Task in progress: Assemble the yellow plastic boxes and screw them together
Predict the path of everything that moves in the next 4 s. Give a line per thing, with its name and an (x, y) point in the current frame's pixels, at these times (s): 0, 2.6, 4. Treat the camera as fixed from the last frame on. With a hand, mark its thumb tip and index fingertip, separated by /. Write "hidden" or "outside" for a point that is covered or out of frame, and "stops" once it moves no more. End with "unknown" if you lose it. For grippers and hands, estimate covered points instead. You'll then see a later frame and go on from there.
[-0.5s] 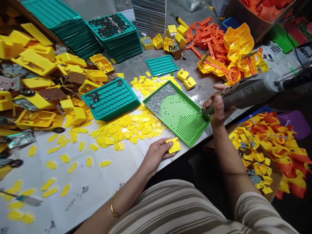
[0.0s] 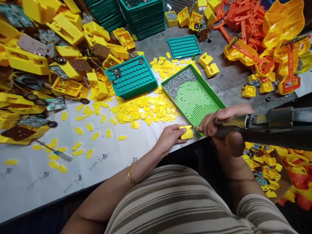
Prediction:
electric screwdriver: (266, 127) hidden (220, 126)

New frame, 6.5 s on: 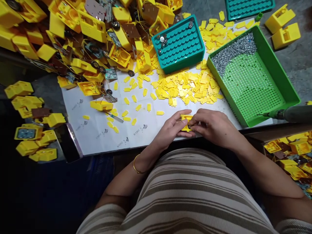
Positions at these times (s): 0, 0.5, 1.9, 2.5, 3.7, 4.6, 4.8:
electric screwdriver: (295, 114) (295, 114) (295, 114) (295, 114) (295, 114) outside outside
yellow plastic box: (186, 123) (181, 123) (184, 119) (182, 121) (184, 126) (200, 118) (214, 119)
small wired circuit board: hidden (199, 121) hidden hidden (184, 129) (200, 118) (214, 119)
left hand: (190, 121)/(192, 113) (191, 131)/(185, 118) (180, 119)/(184, 108) (187, 122)/(186, 112) (188, 128)/(190, 115) (203, 118)/(203, 111) (217, 120)/(216, 113)
right hand: (192, 127)/(190, 127) (209, 127)/(202, 121) (193, 132)/(184, 132) (194, 136)/(184, 133) (190, 128)/(185, 126) (310, 113)/outside outside

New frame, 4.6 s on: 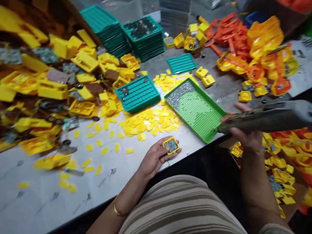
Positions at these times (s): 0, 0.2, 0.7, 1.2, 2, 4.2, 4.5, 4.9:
electric screwdriver: (269, 118) (289, 103) (294, 84) (285, 83) (260, 126) (245, 122) stops
yellow plastic box: (171, 146) (183, 143) (188, 140) (188, 139) (189, 140) (163, 149) (153, 154) (147, 149)
small wired circuit board: (171, 146) (183, 143) (188, 140) (188, 139) (190, 140) hidden hidden hidden
left hand: (172, 146)/(173, 138) (184, 144)/(184, 137) (189, 140)/(188, 134) (191, 140)/(190, 134) (191, 140)/(193, 133) (160, 151)/(163, 137) (151, 157)/(155, 142) (146, 150)/(151, 138)
right hand: (229, 128)/(235, 105) (233, 117)/(238, 101) (251, 86)/(249, 85) (247, 85)/(244, 87) (226, 135)/(223, 123) (166, 95)/(162, 85) (144, 86)/(143, 75) (149, 84)/(141, 80)

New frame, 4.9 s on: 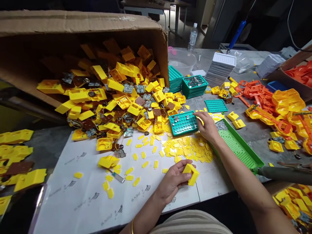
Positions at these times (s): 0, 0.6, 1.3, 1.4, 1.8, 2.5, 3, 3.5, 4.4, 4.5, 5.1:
yellow plastic box: (191, 174) (188, 173) (188, 172) (188, 172) (186, 172) (181, 168) (178, 155) (183, 155) (179, 155) stops
left hand: (193, 175)/(191, 163) (191, 174)/(189, 163) (191, 173)/(189, 163) (191, 173)/(189, 162) (189, 172)/(187, 162) (183, 168)/(181, 157) (180, 154)/(176, 147) (185, 155)/(180, 146) (181, 155)/(177, 147) stops
right hand: (196, 119)/(190, 114) (190, 117)/(187, 118) (195, 117)/(192, 116) (195, 119)/(191, 119) (182, 118)/(179, 116) (180, 116)/(178, 115) (184, 154)/(181, 153) (192, 155)/(189, 153) (191, 120)/(188, 118) (189, 119)/(186, 118) (193, 146)/(191, 144)

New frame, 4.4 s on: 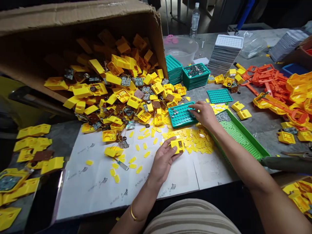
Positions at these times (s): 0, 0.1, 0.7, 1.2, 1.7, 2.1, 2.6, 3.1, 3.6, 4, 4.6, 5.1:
yellow plastic box: (177, 146) (177, 147) (179, 146) (185, 155) (187, 157) (188, 158) (186, 159) (185, 158) (188, 162) (190, 166) (184, 162) (180, 164)
left hand: (178, 146)/(175, 138) (178, 145)/(175, 138) (178, 146)/(177, 139) (186, 155)/(183, 148) (189, 158)/(186, 150) (190, 159)/(186, 151) (190, 159)/(185, 152) (190, 160)/(185, 151) (193, 165)/(189, 154) (193, 170)/(190, 158) (185, 162)/(181, 156) (181, 167)/(175, 158)
right hand: (191, 111)/(187, 110) (189, 111)/(186, 110) (191, 137)/(190, 135) (195, 155)/(191, 153) (195, 156)/(190, 155) (196, 157)/(192, 156) (192, 160)/(190, 159) (192, 161)/(189, 160) (192, 165)/(193, 164) (192, 168)/(191, 160) (188, 169)/(188, 157) (188, 144)/(189, 142)

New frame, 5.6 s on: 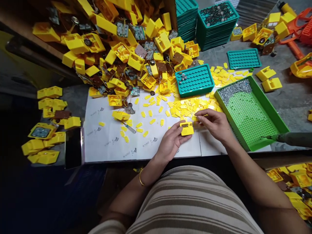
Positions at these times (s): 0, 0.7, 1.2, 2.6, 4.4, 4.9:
electric screwdriver: (295, 139) (295, 139) outside outside hidden hidden
yellow plastic box: (187, 129) (188, 133) (202, 133) (226, 138) (226, 143) (139, 172)
flat yellow battery cover: (195, 119) (189, 129) (205, 132) (229, 137) hidden hidden
left hand: (183, 126)/(185, 122) (188, 128)/(188, 126) (203, 129)/(202, 127) (229, 136)/(228, 134) (233, 141)/(231, 141) (144, 165)/(146, 166)
right hand: (196, 117)/(195, 116) (194, 133)/(191, 131) (307, 139)/outside outside unknown

